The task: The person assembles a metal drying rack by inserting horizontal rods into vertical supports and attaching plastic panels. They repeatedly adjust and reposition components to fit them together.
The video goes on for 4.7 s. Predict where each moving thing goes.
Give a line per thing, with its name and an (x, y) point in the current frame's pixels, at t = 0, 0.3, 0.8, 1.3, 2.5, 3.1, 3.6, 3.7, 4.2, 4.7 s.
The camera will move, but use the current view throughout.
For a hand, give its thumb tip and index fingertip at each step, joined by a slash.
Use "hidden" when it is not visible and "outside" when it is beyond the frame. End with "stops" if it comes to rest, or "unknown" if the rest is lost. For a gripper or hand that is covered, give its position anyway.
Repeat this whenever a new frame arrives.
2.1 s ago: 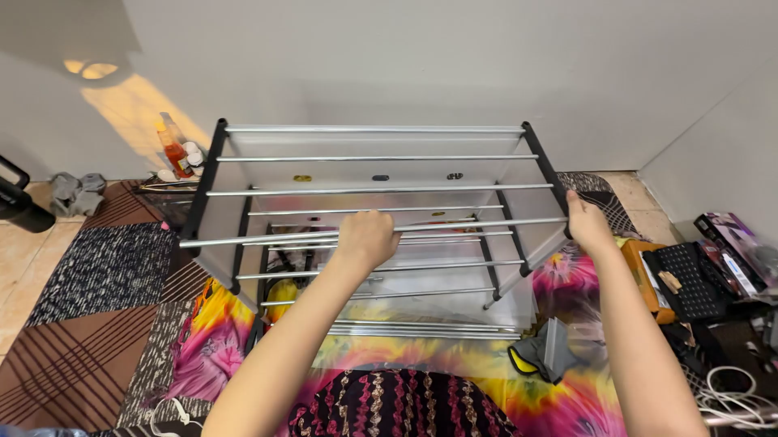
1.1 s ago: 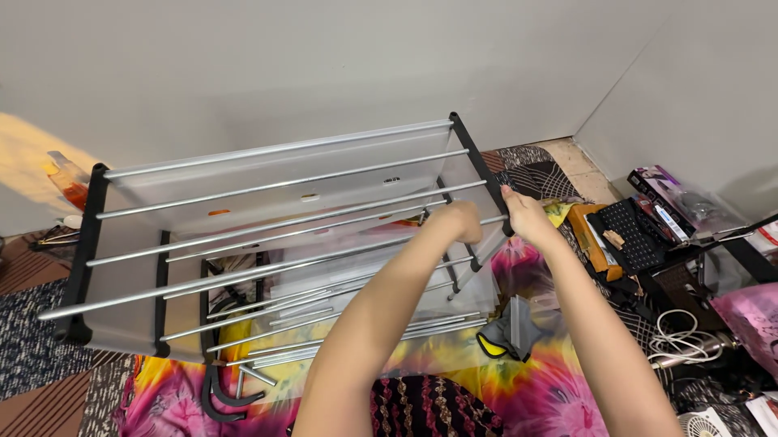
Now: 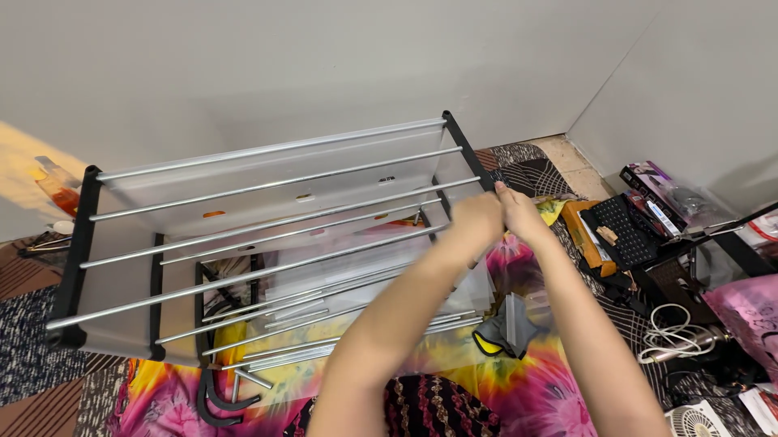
long silver metal rod: (295, 263) (301, 257) (295, 260) (287, 233) (335, 299) (396, 253) (397, 255) (376, 272) (382, 320) (378, 322)
left hand: (486, 231)/(483, 216) (485, 215)/(485, 215) (487, 233)/(483, 218) (481, 222)/(481, 217) (454, 250)/(447, 226) (444, 243)/(435, 233) (388, 267)/(371, 258) (368, 284)/(348, 280) (330, 343)/(339, 326) (331, 333)/(334, 318)
right hand: (499, 183)/(493, 199) (500, 183)/(495, 200) (498, 187)/(494, 201) (495, 183)/(490, 203) (513, 215)/(509, 210) (451, 228)/(454, 229) (457, 253)/(463, 245) (467, 267)/(475, 258) (446, 319)/(438, 308) (445, 318)/(430, 305)

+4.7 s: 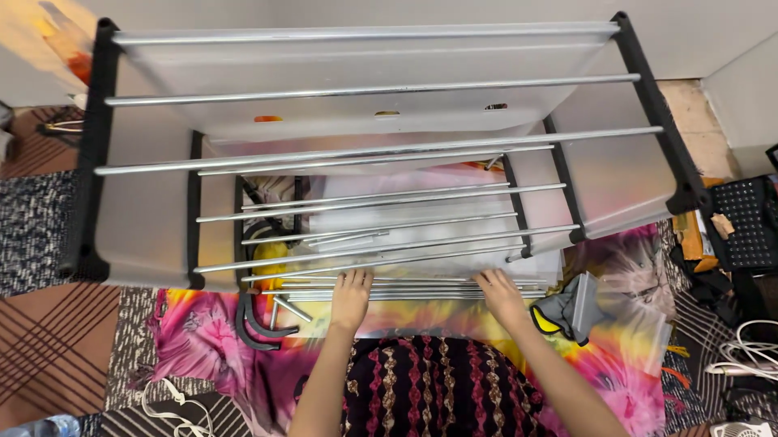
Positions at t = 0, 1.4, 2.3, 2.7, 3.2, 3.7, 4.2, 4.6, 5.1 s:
metal rack with black supports and translucent panels: (383, 155) (383, 155) (379, 188) (415, 151) (425, 169) (447, 174) (450, 171) (460, 165) (468, 180)
long silver metal rod: (383, 151) (383, 151) (383, 151) (383, 151) (383, 151) (383, 151) (383, 151) (383, 151) (474, 183)
left hand: (362, 288)/(367, 272) (406, 321)/(414, 301) (97, 201)/(71, 215) (139, 168)/(118, 179) (184, 177)/(155, 175) (195, 178)/(176, 184) (198, 177)/(177, 180) (193, 173)/(181, 177) (191, 175)/(190, 182)
right hand: (492, 292)/(477, 275) (504, 329)/(494, 310) (618, 159)/(612, 174) (664, 161)/(650, 172) (660, 197)/(665, 193) (662, 199)/(669, 196) (667, 196)/(673, 200) (631, 195)/(691, 170) (194, 182)/(213, 173)

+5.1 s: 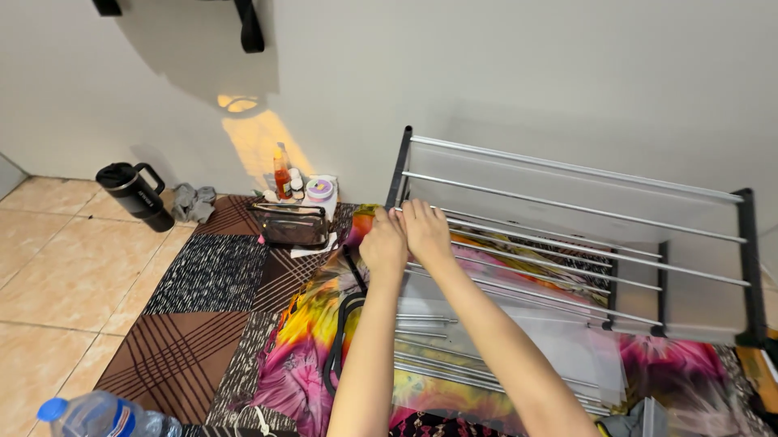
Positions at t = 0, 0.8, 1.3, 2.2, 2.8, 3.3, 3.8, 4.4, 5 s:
metal rack with black supports and translucent panels: (553, 246) (551, 239) (562, 257) (564, 244) (567, 248) (550, 253) (518, 238) (503, 242) (499, 238)
long silver metal rod: (559, 245) (551, 236) (569, 263) (573, 237) (577, 243) (573, 235) (573, 235) (538, 236) (531, 229)
left hand: (395, 211)/(385, 217) (390, 202)/(392, 219) (392, 211)/(389, 234) (395, 205)/(400, 231) (393, 205)/(395, 232) (382, 201)/(379, 229) (627, 270)/(635, 240) (746, 285)/(731, 282) (731, 284)/(731, 280)
right hand: (397, 214)/(406, 211) (397, 203)/(415, 225) (403, 216)/(419, 235) (408, 208)/(422, 224) (410, 205)/(421, 221) (613, 221)/(613, 211) (776, 286)/(762, 294) (775, 293)/(766, 297) outside/(766, 299)

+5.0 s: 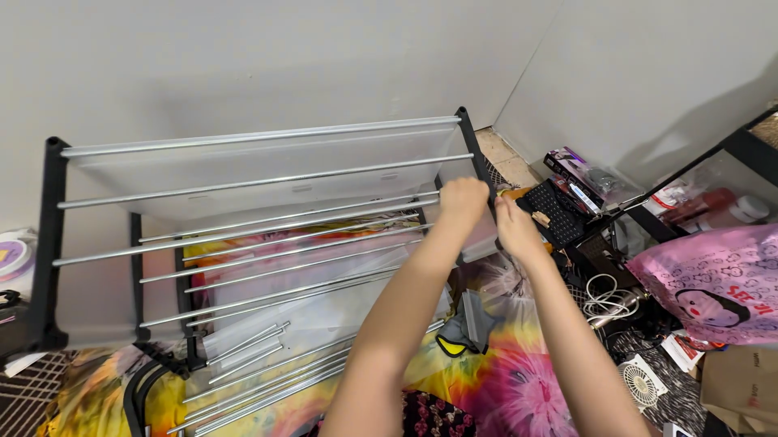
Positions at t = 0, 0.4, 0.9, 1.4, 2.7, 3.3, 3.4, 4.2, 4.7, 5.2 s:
metal rack with black supports and translucent panels: (286, 233) (285, 240) (282, 241) (302, 223) (343, 242) (327, 233) (326, 234) (327, 248) (325, 249) (324, 254)
long silver metal rod: (289, 225) (287, 236) (287, 231) (298, 216) (318, 255) (309, 238) (309, 238) (313, 247) (314, 256) (323, 265)
left hand: (475, 198)/(475, 193) (480, 212)/(491, 185) (482, 204)/(478, 209) (479, 198)/(477, 199) (107, 296)/(77, 293) (101, 296)/(84, 294) (101, 295)/(81, 292) (37, 272)/(73, 306) (29, 270)/(65, 304) (47, 273)/(57, 282)
right hand: (499, 198)/(496, 202) (495, 192)/(496, 201) (494, 194)/(495, 201) (494, 192)/(497, 203) (110, 297)/(103, 269) (93, 287)/(133, 264) (91, 284)/(129, 264) (73, 288)/(120, 273) (64, 289)/(111, 273) (103, 274)/(166, 281)

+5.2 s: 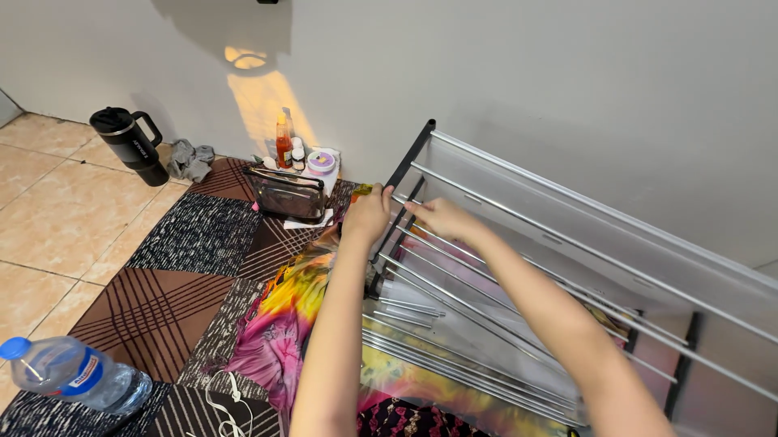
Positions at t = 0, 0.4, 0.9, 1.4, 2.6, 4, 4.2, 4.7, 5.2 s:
metal rack with black supports and translucent panels: (554, 279) (548, 282) (551, 282) (555, 293) (559, 295) (523, 247) (510, 250) (500, 255) (494, 254)
long silver metal rod: (569, 286) (564, 290) (565, 284) (566, 298) (577, 278) (541, 236) (522, 257) (511, 254) (495, 248)
left hand: (389, 187)/(381, 194) (390, 184)/(382, 193) (389, 183)/(385, 189) (380, 181)/(374, 201) (381, 181)/(376, 204) (667, 299)/(668, 267) (696, 317)/(696, 298) (669, 311)/(678, 302) (673, 316)/(673, 319)
right hand: (407, 204)/(428, 229) (404, 211)/(429, 215) (401, 194)/(410, 216) (396, 206)/(415, 210) (406, 169)/(428, 176) (759, 269)/(765, 274) (764, 266)/(757, 266) (751, 304)/(736, 302) (746, 304)/(729, 304)

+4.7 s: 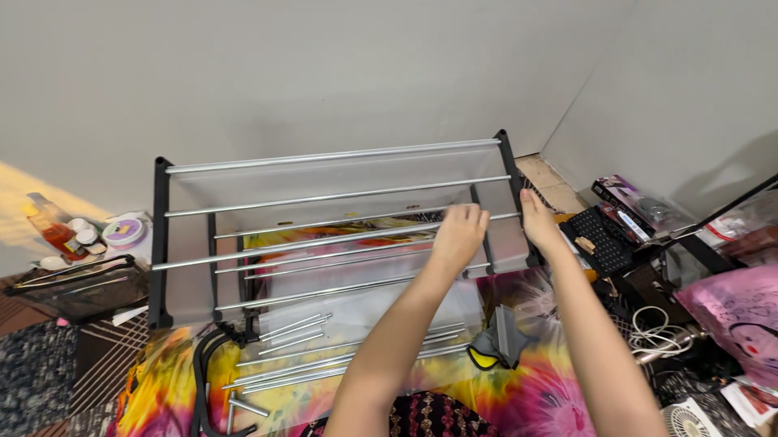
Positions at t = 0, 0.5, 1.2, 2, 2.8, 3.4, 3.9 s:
left hand: (476, 227)/(478, 216) (487, 225)/(489, 228) (492, 229)/(494, 212) (496, 226)/(495, 221) (491, 233)/(490, 228) (501, 231)/(504, 217) (498, 240)/(492, 239)

